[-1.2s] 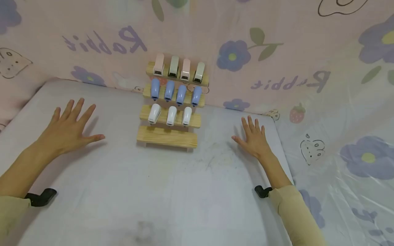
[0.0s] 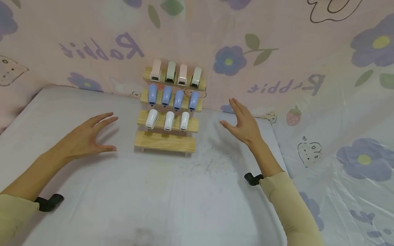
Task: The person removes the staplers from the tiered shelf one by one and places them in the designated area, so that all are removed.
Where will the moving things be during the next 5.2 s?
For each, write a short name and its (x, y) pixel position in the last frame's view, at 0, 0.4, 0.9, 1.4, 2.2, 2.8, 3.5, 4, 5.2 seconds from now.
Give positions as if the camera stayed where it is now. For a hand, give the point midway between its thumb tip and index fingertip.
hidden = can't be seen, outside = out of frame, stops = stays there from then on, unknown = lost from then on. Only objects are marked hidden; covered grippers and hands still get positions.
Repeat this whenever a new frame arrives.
pale green mini stapler: (196, 77) (196, 77) (196, 77) (196, 77) (196, 77) (196, 77) (203, 79) (212, 83) (214, 104)
left hand: (116, 135) (124, 137) (131, 136) (139, 139) (145, 141) stops
right hand: (227, 111) (223, 103) (217, 92) (209, 83) (198, 75) (196, 75) (203, 77) (213, 81) (215, 103)

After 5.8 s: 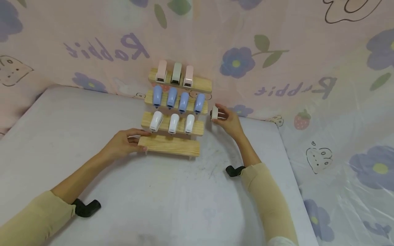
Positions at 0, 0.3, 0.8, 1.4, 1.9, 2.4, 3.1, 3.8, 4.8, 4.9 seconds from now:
right hand: (216, 112) (215, 113) (214, 116) (214, 116) (215, 115) (219, 109) (220, 100) (220, 87) (203, 74) (201, 73)

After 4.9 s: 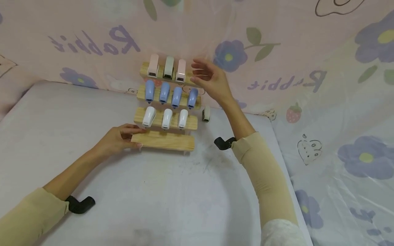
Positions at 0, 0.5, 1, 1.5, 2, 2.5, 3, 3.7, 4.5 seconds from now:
pink mini stapler: (180, 70) (180, 70) (181, 70) (181, 70) (188, 71) (196, 73) (206, 76) (216, 83) (218, 98)
right hand: (194, 68) (186, 68) (182, 66) (181, 67) (188, 68) (197, 70) (207, 72) (218, 80) (220, 96)

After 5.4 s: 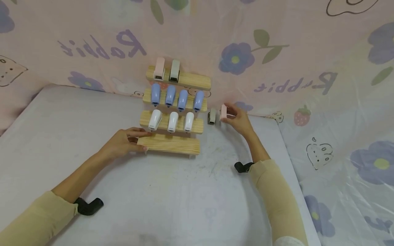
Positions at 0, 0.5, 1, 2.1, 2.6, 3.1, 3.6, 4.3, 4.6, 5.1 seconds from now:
right hand: (225, 111) (222, 114) (220, 116) (223, 110) (225, 104) (224, 96) (215, 86) (199, 76) (192, 73) (183, 70)

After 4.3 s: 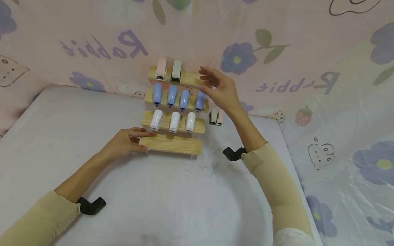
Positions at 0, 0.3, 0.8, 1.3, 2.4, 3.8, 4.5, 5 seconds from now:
pale green mini stapler: (176, 71) (176, 71) (176, 71) (176, 71) (180, 70) (206, 77) (223, 87) (229, 98)
right hand: (201, 76) (194, 73) (185, 70) (181, 67) (180, 68) (209, 76) (226, 86) (232, 96)

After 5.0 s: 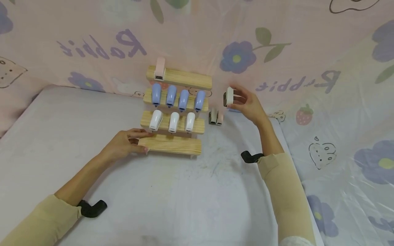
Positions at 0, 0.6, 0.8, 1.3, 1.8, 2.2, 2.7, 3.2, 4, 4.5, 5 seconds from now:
pale green mini stapler: (229, 98) (231, 107) (231, 111) (229, 116) (226, 117) stops
right hand: (231, 95) (234, 106) (233, 110) (232, 115) (229, 117) (229, 117) (232, 111) (232, 103) (219, 92) (202, 83) (188, 76)

